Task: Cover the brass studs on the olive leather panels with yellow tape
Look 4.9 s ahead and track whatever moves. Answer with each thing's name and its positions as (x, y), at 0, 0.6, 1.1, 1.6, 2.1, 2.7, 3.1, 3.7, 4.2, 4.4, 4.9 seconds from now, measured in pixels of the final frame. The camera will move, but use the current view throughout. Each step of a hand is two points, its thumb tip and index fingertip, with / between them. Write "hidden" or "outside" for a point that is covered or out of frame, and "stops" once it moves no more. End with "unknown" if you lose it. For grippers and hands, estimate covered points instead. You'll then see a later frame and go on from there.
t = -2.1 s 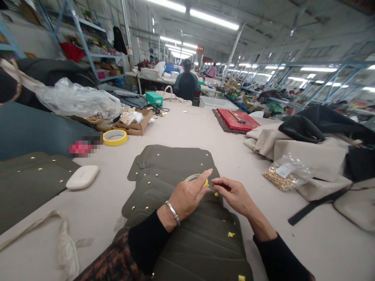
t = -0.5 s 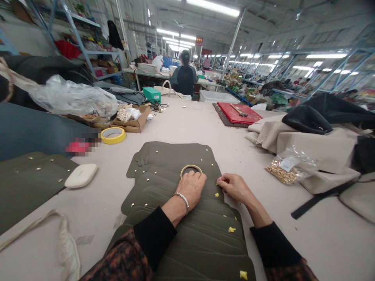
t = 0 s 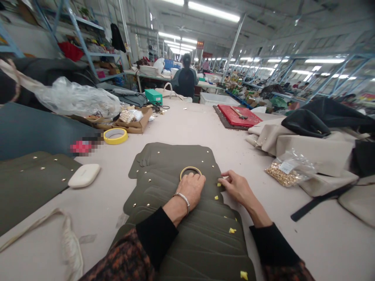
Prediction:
thin yellow tape roll: (190, 175) (192, 173) (198, 179) (197, 179) (192, 175) (193, 179) (192, 178) (190, 175) (196, 174) (197, 176) (195, 178)
left hand: (200, 184)/(202, 185) (201, 181)/(204, 182) (208, 186)/(210, 170) (206, 185)/(207, 187) (208, 183)/(207, 187) (202, 188)/(204, 189) (202, 187)/(204, 189) (203, 181)/(203, 182) (205, 179)/(210, 174) (207, 183)/(210, 168) (207, 185)/(208, 184)
right hand: (222, 179)/(222, 176) (219, 182)/(220, 188) (217, 186)/(210, 179) (215, 186)/(209, 188) (211, 179)/(210, 180) (215, 173)/(216, 176) (215, 174)/(215, 167) (215, 174)/(214, 178) (220, 180)/(215, 179) (215, 183)/(209, 177) (214, 186)/(210, 188)

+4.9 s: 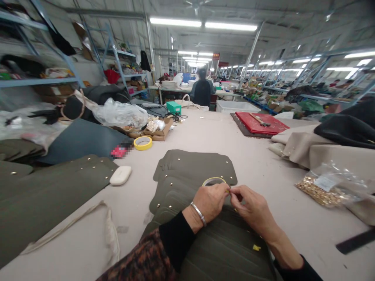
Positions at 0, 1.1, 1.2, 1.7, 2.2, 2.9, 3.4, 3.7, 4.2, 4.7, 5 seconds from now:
thin yellow tape roll: (214, 186) (204, 180) (205, 182) (205, 186) (205, 187) (208, 180) (212, 182) (214, 181) (213, 182) (208, 184) (207, 184)
left hand: (226, 193)/(228, 193) (217, 187)/(218, 185) (217, 191)/(218, 189) (217, 198)/(219, 196) (218, 196)/(218, 196) (218, 189)/(222, 189) (222, 190)/(227, 175) (224, 189)/(226, 185) (224, 189)/(222, 194) (218, 196)/(220, 197) (217, 195)/(218, 197)
right hand: (234, 195)/(230, 197) (227, 181)/(226, 180) (228, 180)/(229, 181) (228, 197)/(227, 200) (231, 193)/(229, 190) (228, 198)/(230, 205) (231, 190)/(225, 187) (233, 190)/(228, 193) (230, 180)/(230, 183) (225, 181)/(223, 184) (227, 180)/(229, 172)

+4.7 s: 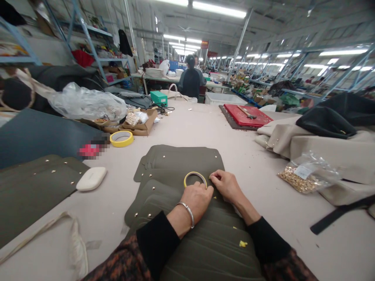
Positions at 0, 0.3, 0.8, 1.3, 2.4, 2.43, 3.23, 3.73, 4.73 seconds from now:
thin yellow tape roll: (195, 181) (194, 181) (194, 181) (194, 174) hidden hidden (191, 178) stops
left hand: (206, 193)/(208, 194) (205, 192)/(206, 194) (203, 193)/(206, 194) (206, 179)/(209, 173) unknown
right hand: (213, 177)/(211, 179) (215, 175)/(217, 167) (213, 176)/(210, 178) (221, 178)/(217, 172) (216, 181)/(213, 180) (218, 179)/(216, 179) (221, 173)/(220, 176) (226, 174)/(222, 175) (217, 185)/(215, 188)

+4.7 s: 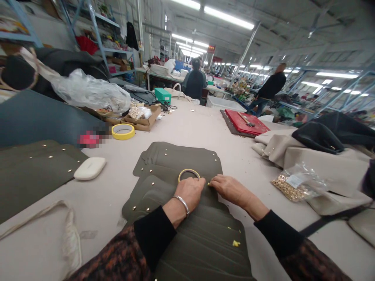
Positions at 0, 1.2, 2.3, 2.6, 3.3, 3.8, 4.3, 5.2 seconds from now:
thin yellow tape roll: (189, 178) (188, 177) (188, 177) (185, 170) (200, 178) (198, 178) (196, 174) (193, 179)
left hand: (201, 186)/(201, 187) (201, 187)/(201, 187) (201, 187)/(201, 187) (196, 177)/(198, 178) (207, 185)/(214, 176) (207, 187)/(212, 177) (209, 185)/(206, 191) (203, 189)/(204, 192)
right hand: (215, 186)/(213, 189) (216, 182)/(215, 184) (219, 176)/(217, 178) (221, 179)/(218, 182) (219, 183)/(213, 179) (216, 188)/(211, 189) (212, 185)/(210, 188) (220, 177)/(218, 179)

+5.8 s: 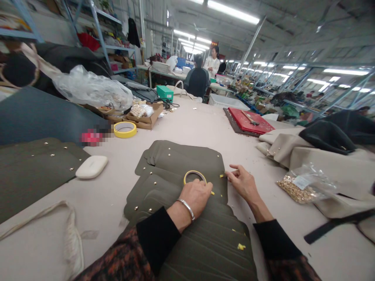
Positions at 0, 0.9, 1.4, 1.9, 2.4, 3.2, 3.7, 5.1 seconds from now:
left hand: (205, 190)/(207, 192) (211, 182)/(215, 179) (212, 186)/(215, 173) (212, 187)/(217, 176) (210, 185)/(209, 187) (208, 188)/(209, 190) (206, 190)/(208, 191) (212, 181)/(217, 173)
right hand: (228, 172)/(229, 167) (221, 182)/(219, 184) (218, 186)/(212, 184) (217, 186)/(213, 185) (218, 188)/(214, 188) (226, 177)/(227, 178) (222, 172)/(221, 176) (225, 183)/(223, 187)

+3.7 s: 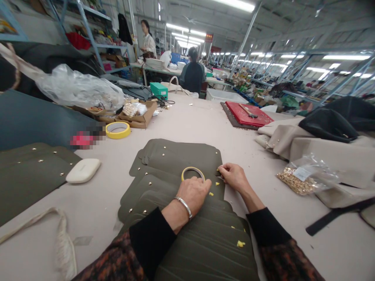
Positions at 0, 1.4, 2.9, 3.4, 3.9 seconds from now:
left hand: (203, 188)/(205, 189) (208, 179)/(213, 170) (211, 183)/(210, 186) (206, 184)/(206, 187) (206, 184)/(206, 187)
right hand: (219, 169)/(219, 172) (222, 180)/(221, 184) (223, 170)/(223, 173) (220, 168)/(220, 170) (225, 166)/(226, 163)

